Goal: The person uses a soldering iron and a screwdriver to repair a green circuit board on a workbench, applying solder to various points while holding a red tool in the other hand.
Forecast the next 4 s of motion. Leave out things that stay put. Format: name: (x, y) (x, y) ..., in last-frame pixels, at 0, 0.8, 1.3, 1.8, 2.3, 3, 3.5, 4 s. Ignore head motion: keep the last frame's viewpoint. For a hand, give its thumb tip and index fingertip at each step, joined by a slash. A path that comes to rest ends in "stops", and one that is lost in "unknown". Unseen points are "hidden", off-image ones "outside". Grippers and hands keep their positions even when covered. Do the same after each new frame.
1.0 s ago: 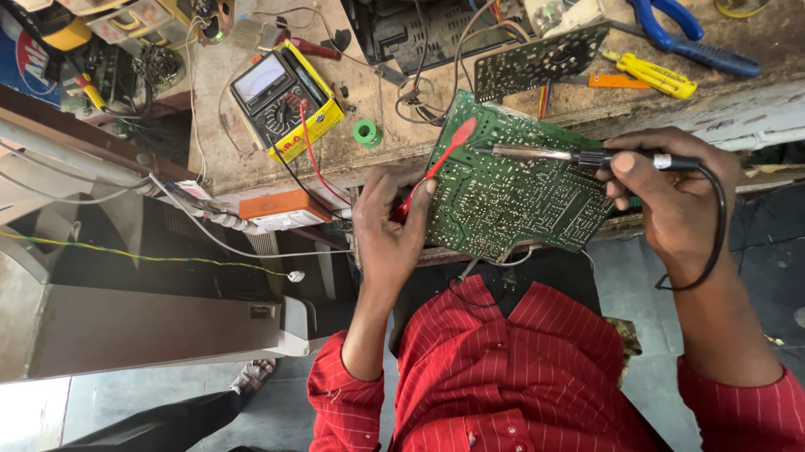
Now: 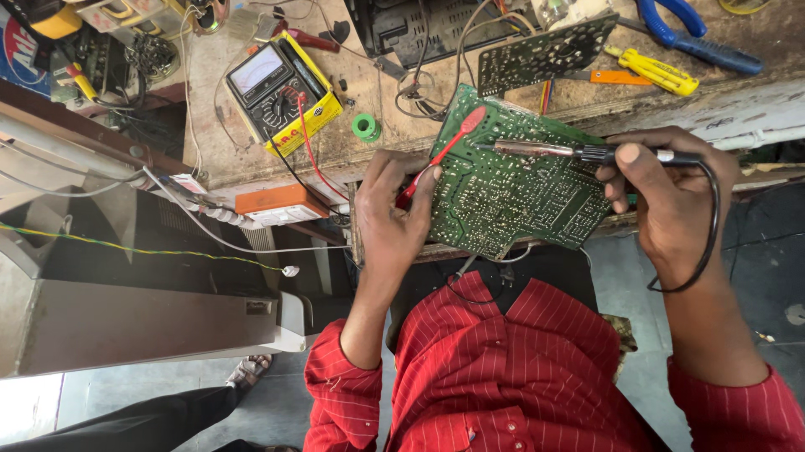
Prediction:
soldering iron with black handle: (591, 153) (693, 135) (801, 131) outside outside (629, 190) (554, 196) (550, 193)
red plastic brush tool: (441, 156) (441, 169) (389, 171) (359, 190) (364, 187) (373, 185) (375, 183) (377, 179)
left hand: (433, 172)/(424, 165) (434, 191)/(431, 189) (388, 187)/(378, 189) (358, 200)/(354, 206) (361, 198)/(359, 201) (369, 199)/(370, 204) (372, 197)/(372, 200) (375, 195)/(375, 197)
right hand: (626, 149)/(616, 154) (758, 156)/(728, 159) outside outside outside (693, 206)/(700, 188) (570, 217)/(585, 196) (566, 216)/(579, 193)

